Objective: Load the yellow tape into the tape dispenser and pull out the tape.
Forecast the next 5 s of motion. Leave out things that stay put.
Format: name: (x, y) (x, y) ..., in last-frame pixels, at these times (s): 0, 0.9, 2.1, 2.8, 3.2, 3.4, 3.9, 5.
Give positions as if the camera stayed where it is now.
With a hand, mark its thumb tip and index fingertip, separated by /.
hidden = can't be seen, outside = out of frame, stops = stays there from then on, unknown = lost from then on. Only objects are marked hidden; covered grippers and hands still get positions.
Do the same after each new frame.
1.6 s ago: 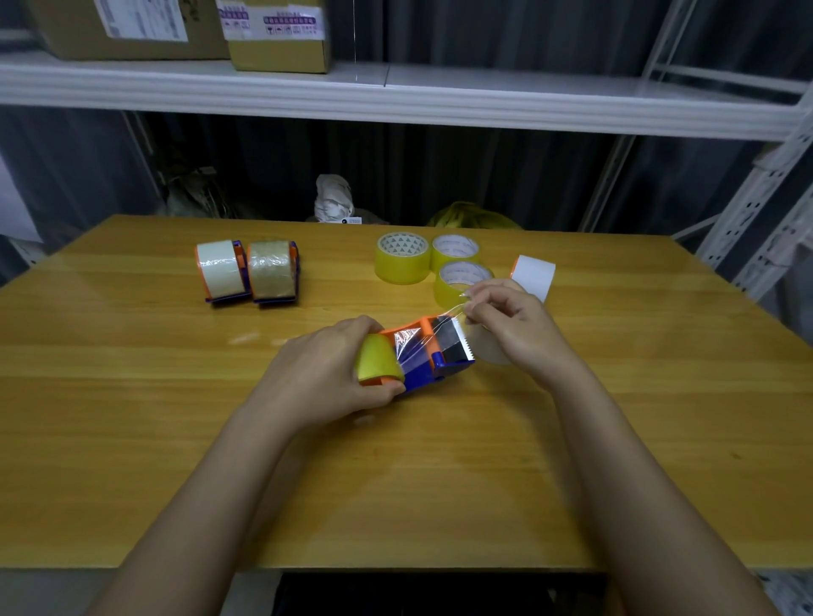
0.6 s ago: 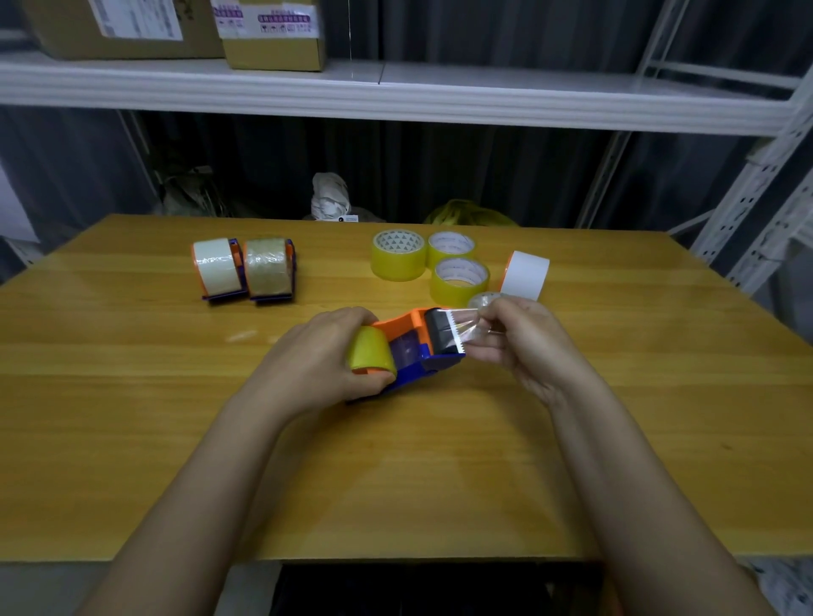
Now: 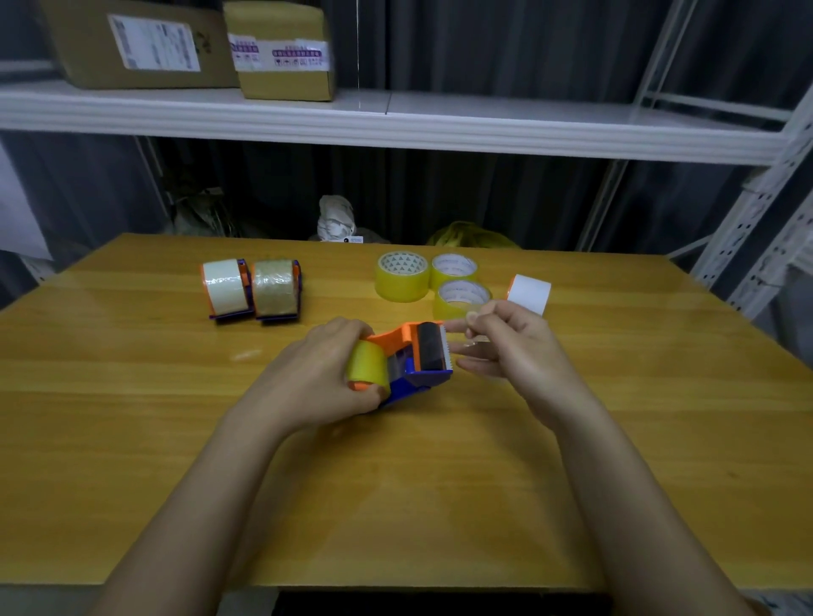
orange and blue dispenser with yellow tape: (398, 362) (420, 351) (401, 350) (392, 346) (390, 357) (391, 365) (398, 347) (395, 336)
left hand: (394, 387)/(383, 326) (442, 380)/(399, 342) (421, 380)/(390, 330) (416, 377)/(383, 323) (400, 344)/(392, 306) (391, 332)/(393, 309) (386, 320)/(377, 299) (389, 303)/(369, 281)
right hand: (470, 312)/(474, 332) (464, 300)/(464, 325) (473, 318)/(475, 334) (448, 332)/(445, 334) (420, 319)/(400, 307) (421, 314)/(402, 305) (425, 309)/(423, 300) (414, 308)/(417, 301)

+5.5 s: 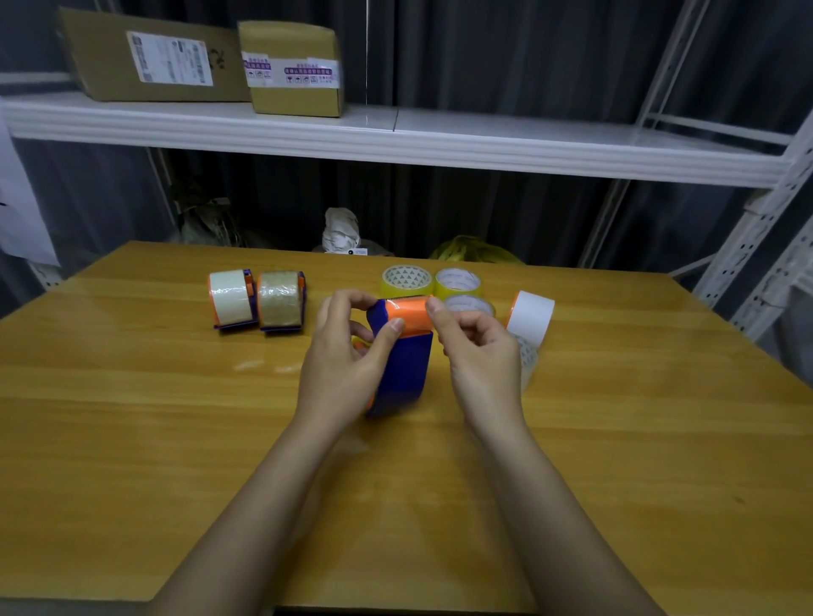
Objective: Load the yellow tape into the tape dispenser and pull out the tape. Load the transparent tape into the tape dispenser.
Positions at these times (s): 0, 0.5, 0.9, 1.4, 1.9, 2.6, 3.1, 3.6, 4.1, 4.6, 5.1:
orange and blue dispenser with yellow tape: (401, 352) (401, 356) (405, 357) (405, 358) (388, 332) (394, 335) (395, 340) (384, 356) (362, 310) (346, 288) (339, 270)
left hand: (397, 320)/(377, 298) (407, 327)/(384, 304) (405, 329)/(382, 303) (403, 325)/(384, 301) (338, 293)/(339, 281) (376, 309)/(340, 245) (389, 362)/(372, 296) (362, 365)/(353, 291) (362, 310)/(343, 307) (332, 293)/(341, 305) (281, 271)/(290, 263)
right hand: (433, 301)/(434, 322) (428, 313)/(425, 315) (431, 318)/(432, 321) (426, 323)/(423, 329) (379, 382)/(413, 290) (395, 363)/(417, 287) (394, 392)/(408, 284) (397, 342)/(397, 293) (372, 310)/(397, 289) (339, 282)/(368, 263) (325, 256)/(350, 250)

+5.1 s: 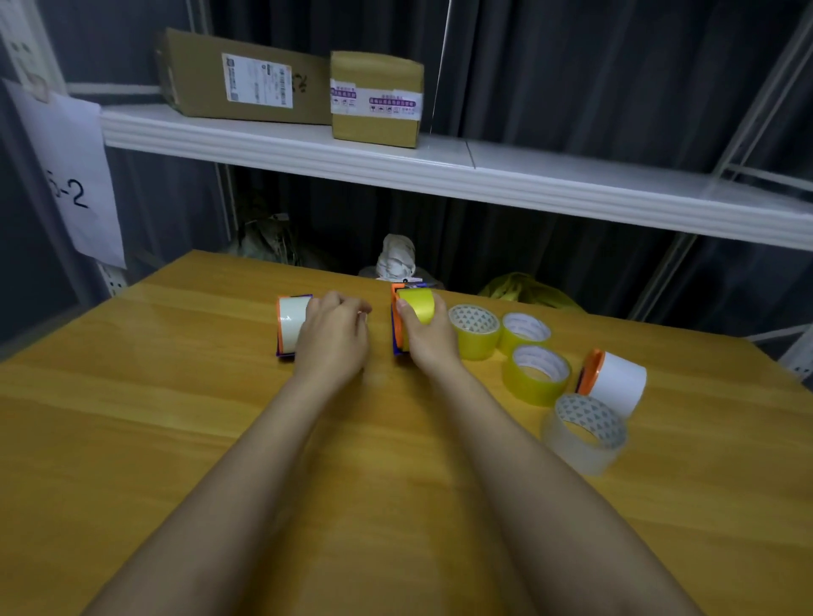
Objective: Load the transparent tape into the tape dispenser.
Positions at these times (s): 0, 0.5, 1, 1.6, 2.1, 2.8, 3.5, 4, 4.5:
orange and blue dispenser with yellow tape: (412, 310) (404, 318) (402, 315) (405, 326) stops
orange and blue tape dispenser: (356, 342) (352, 334) (352, 319) (356, 324) (358, 341) (495, 325) (571, 377) (555, 420) (564, 393)
brownish transparent tape roll: (353, 330) (351, 320) (353, 314) (355, 317) (355, 333) (484, 350) (542, 425) (546, 426) (529, 429)
left hand: (358, 309)/(365, 300) (350, 314)/(354, 301) (356, 322)/(354, 307) (361, 324)/(347, 296) (374, 335)/(327, 308) (485, 373)/(448, 269) (492, 356)/(523, 371) (495, 330)/(528, 362) (473, 341)/(504, 361)
right hand: (401, 295)/(422, 289) (396, 303)/(428, 300) (397, 305)/(423, 303) (421, 333)/(431, 313) (446, 375)/(440, 361) (446, 332)/(464, 282) (485, 439)/(525, 347) (506, 393)/(516, 347) (486, 425)/(520, 347)

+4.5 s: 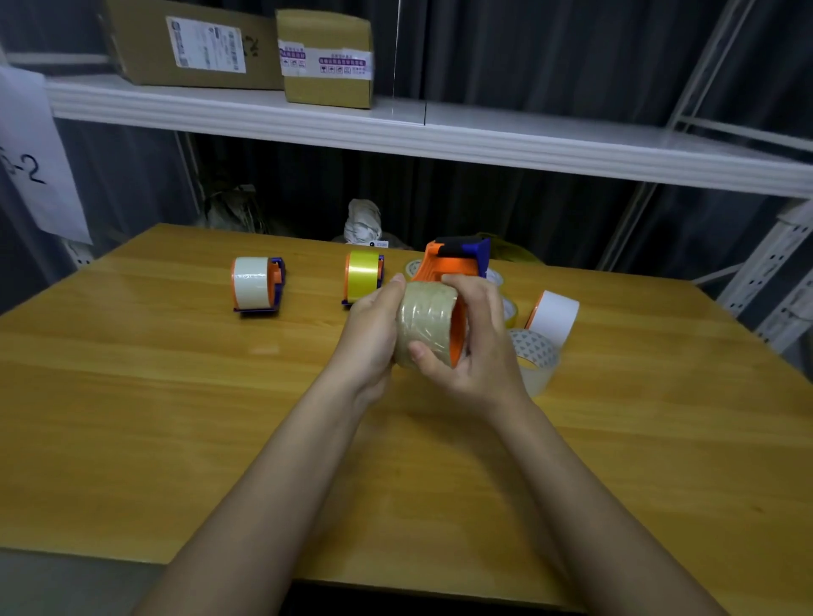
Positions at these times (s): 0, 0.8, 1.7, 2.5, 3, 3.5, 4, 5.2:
orange and blue tape dispenser: (447, 286) (451, 292) (448, 309) (432, 310) (436, 313) (440, 321) (436, 319) (423, 308)
brownish transparent tape roll: (431, 325) (425, 332) (441, 352) (431, 354) (430, 367) (425, 372) (421, 371) (413, 355)
left hand: (404, 272)/(434, 290) (385, 278)/(423, 298) (422, 313)/(434, 323) (415, 319)/(427, 329) (419, 314)/(425, 338) (426, 328)/(426, 341) (425, 327)/(429, 336) (417, 317)/(418, 316)
right hand: (411, 339)/(444, 274) (444, 292)/(432, 285) (448, 320)/(439, 303) (443, 326)/(427, 301) (433, 325)/(420, 297) (427, 338)/(407, 319) (420, 337)/(402, 312) (407, 349)/(421, 289)

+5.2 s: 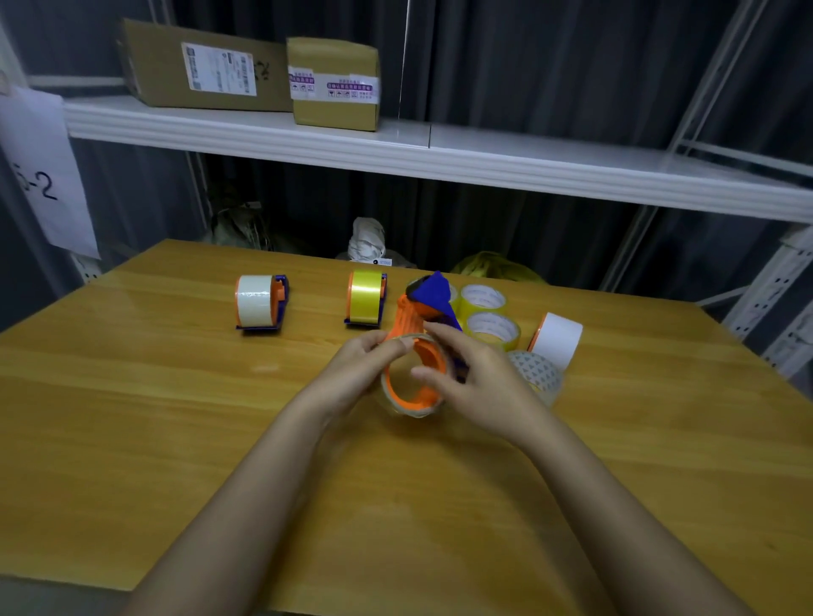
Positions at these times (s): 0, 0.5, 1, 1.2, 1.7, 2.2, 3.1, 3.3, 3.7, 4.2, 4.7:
orange and blue tape dispenser: (424, 330) (416, 310) (429, 309) (427, 307) (425, 325) (411, 363) (402, 329) (382, 352) (355, 365) (342, 366) (347, 365)
brownish transparent tape roll: (414, 377) (421, 358) (430, 358) (438, 357) (460, 339) (442, 353) (465, 356) (460, 359) (434, 373) (418, 366) (433, 375)
left hand: (419, 339)/(420, 338) (395, 315)/(424, 329) (399, 311)/(425, 332) (396, 304)/(423, 329) (416, 293)/(442, 310) (402, 292)/(434, 324) (368, 280)/(388, 317) (352, 289)/(369, 317) (333, 303)/(351, 332) (326, 305)/(335, 334) (322, 326)/(302, 322)
right hand: (408, 371)/(423, 311) (397, 383)/(427, 301) (412, 357)/(443, 313) (415, 358)/(450, 311) (429, 354)/(470, 288) (405, 380)/(444, 311) (473, 328)/(461, 320) (489, 328)/(456, 316) (409, 372)/(444, 314) (385, 386)/(416, 322) (476, 351)/(470, 340)

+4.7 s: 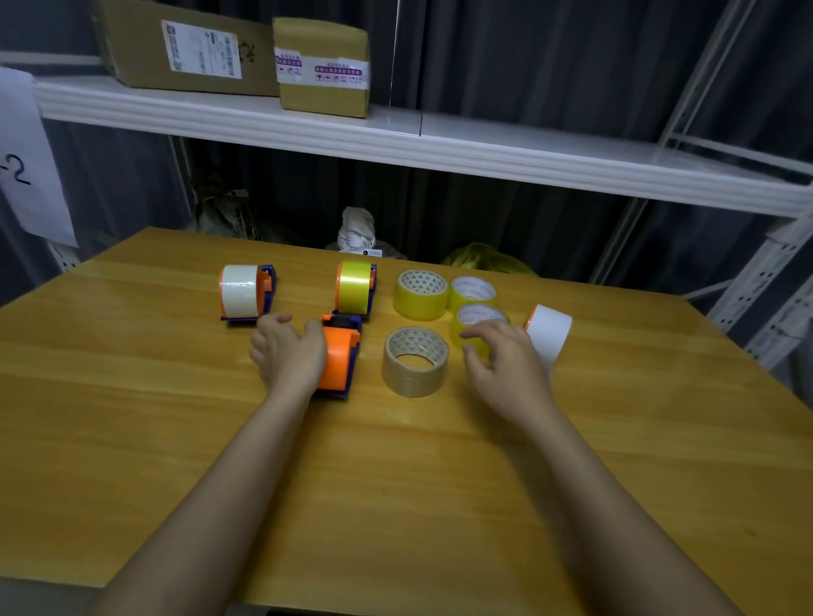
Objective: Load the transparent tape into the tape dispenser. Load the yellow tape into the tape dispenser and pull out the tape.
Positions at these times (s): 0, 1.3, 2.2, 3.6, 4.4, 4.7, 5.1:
orange and blue tape dispenser: (335, 358) (340, 359) (427, 271) (437, 288) (441, 271) (448, 276) (452, 275)
yellow tape roll: (478, 326) (438, 300) (470, 281) (458, 323) (440, 305) stops
left hand: (309, 318)/(289, 314) (320, 319)/(316, 326) (409, 256)/(430, 261) (439, 303)/(449, 296) (430, 307)/(411, 282) (427, 310)/(420, 289) (433, 302)/(432, 303)
right hand: (465, 343)/(460, 332) (443, 284)/(439, 288) (476, 277)/(472, 268) (465, 321)/(469, 286) (437, 335)/(491, 270) (471, 315)/(463, 296) (469, 317)/(458, 304)

